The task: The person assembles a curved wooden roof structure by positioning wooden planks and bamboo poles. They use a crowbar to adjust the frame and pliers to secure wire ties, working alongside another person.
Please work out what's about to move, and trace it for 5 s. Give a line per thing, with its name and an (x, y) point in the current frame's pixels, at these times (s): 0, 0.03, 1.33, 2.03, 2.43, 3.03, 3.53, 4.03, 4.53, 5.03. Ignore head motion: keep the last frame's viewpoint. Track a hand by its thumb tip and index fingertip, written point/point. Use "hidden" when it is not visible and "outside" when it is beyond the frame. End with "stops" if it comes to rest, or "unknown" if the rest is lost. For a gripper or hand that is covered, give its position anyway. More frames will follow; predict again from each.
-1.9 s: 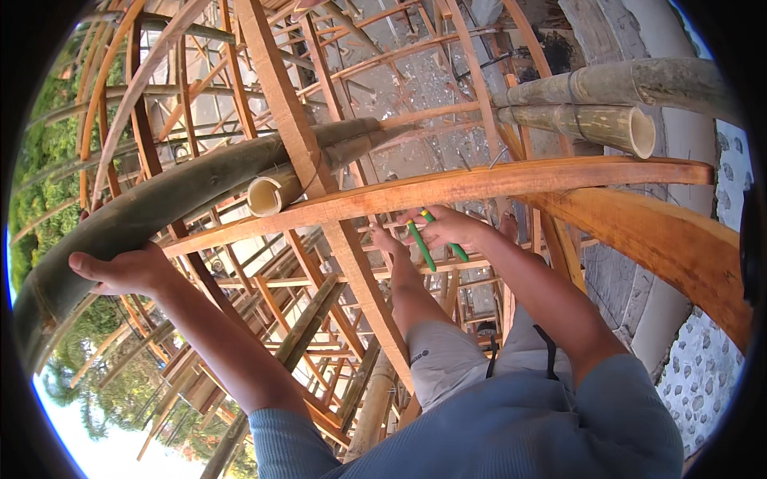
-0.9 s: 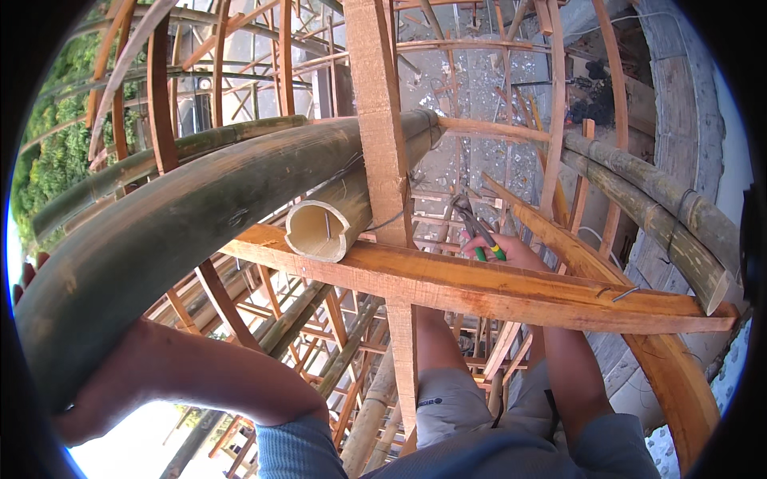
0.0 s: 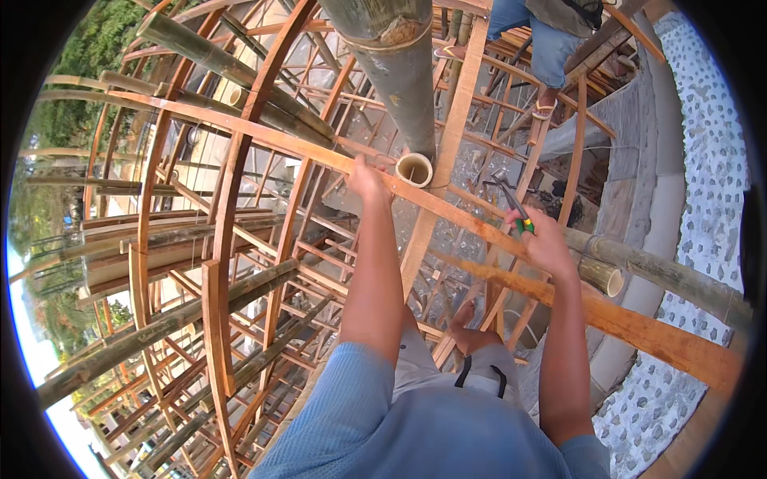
green-handled pliers: (515, 208) (517, 217) (467, 158) (468, 164) (457, 156) (450, 168) (448, 168) (458, 159) (480, 162) (480, 159)
left hand: (363, 153)/(362, 158) (363, 155)/(364, 160) (352, 148)/(332, 161) (360, 145)/(341, 161) (359, 145)/(341, 161) (359, 143)/(341, 159) (358, 145)/(340, 159) (359, 143)/(339, 160) (358, 145)/(343, 160) (352, 147)/(333, 162)
right hand: (528, 229)/(514, 217) (527, 240)/(514, 227) (478, 189)/(472, 176) (476, 197)/(471, 177) (480, 182)/(480, 171) (462, 187)/(465, 181) (465, 181)/(463, 171) (467, 184)/(463, 169) (503, 163)/(508, 159) (489, 165)/(507, 151)

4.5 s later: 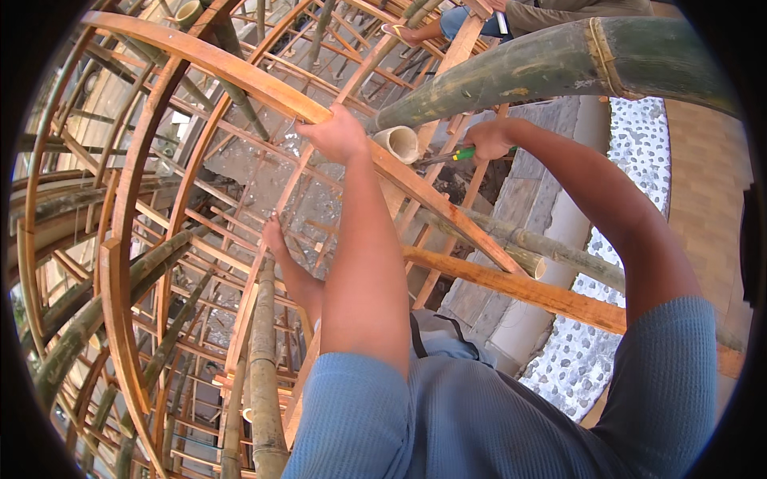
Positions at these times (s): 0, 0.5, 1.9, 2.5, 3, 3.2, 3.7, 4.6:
green-handled pliers: (455, 156) (452, 152) (464, 180) (459, 161) (457, 149) (457, 152) (459, 160) (457, 150)
right hand: (481, 163)/(482, 159) (462, 160)/(478, 151) (492, 185)/(487, 180) (488, 175)/(466, 160) (467, 183)/(461, 165) (475, 194)/(469, 177) (485, 188)/(472, 169) (479, 185)/(459, 169)

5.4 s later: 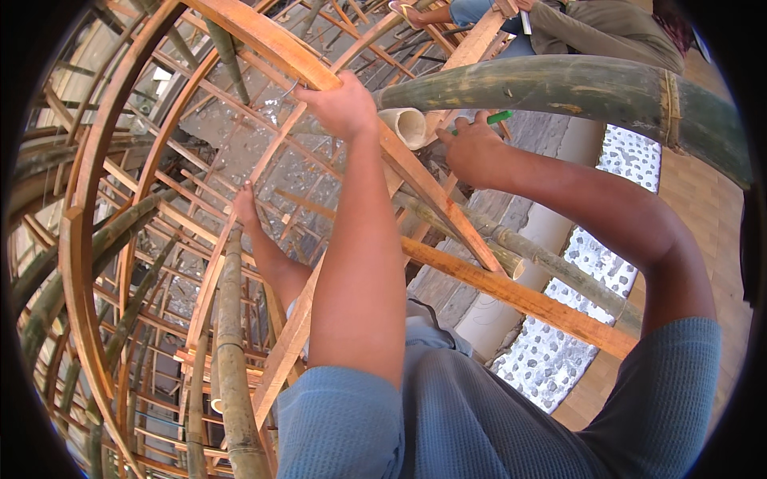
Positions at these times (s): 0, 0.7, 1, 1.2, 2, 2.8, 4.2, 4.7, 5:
green-handled pliers: (461, 131) (462, 141) (462, 145) (470, 138) (451, 144) (462, 137) (460, 167) (452, 156) (414, 152)
left hand: (342, 76)/(301, 86) (342, 77)/(303, 85) (342, 77)/(302, 85) (340, 76)/(299, 86) (340, 76)/(298, 85) (338, 76)/(295, 85) (333, 74)/(292, 85) (328, 80)/(288, 88) (322, 75)/(286, 89)
right hand: (479, 178)/(466, 163) (452, 189)/(447, 163) (442, 173)/(440, 162) (443, 162)/(441, 151) (470, 171)/(467, 159) (468, 152)/(469, 140) (484, 188)/(487, 171) (466, 176)/(475, 166) (421, 168)/(428, 170)

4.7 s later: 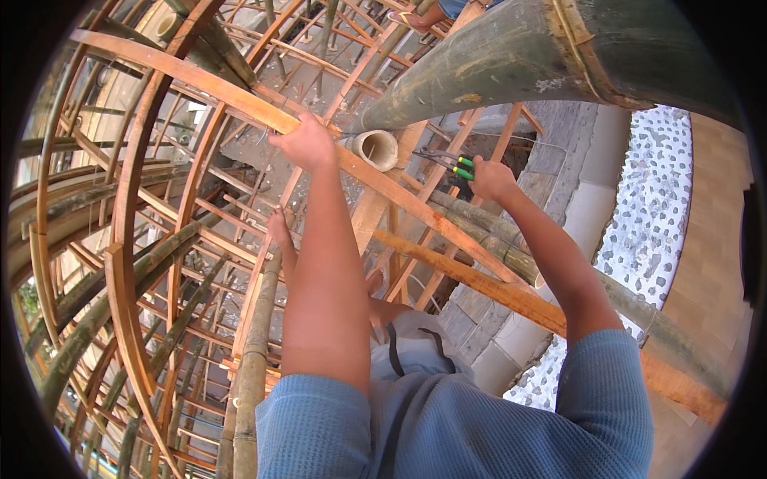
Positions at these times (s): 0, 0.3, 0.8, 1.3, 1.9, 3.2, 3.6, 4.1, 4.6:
green-handled pliers: (457, 165) (416, 166) (468, 181) (447, 170) (431, 162) (429, 154) (426, 154) (434, 161) (426, 163)
left hand: (304, 116)/(274, 128) (300, 112)/(274, 129) (299, 111)/(278, 127) (305, 106)/(288, 118) (305, 111)/(285, 121) (418, 171)/(410, 161) (428, 180)/(411, 166) (430, 174)/(427, 165) (420, 180)/(420, 167)
right hand: (473, 185)/(482, 172) (423, 182)/(434, 183) (491, 202)/(483, 201) (477, 186)/(472, 177) (460, 186)/(456, 170) (494, 118)/(478, 101) (450, 79)/(440, 105) (464, 92)/(457, 124) (458, 100)/(451, 135)

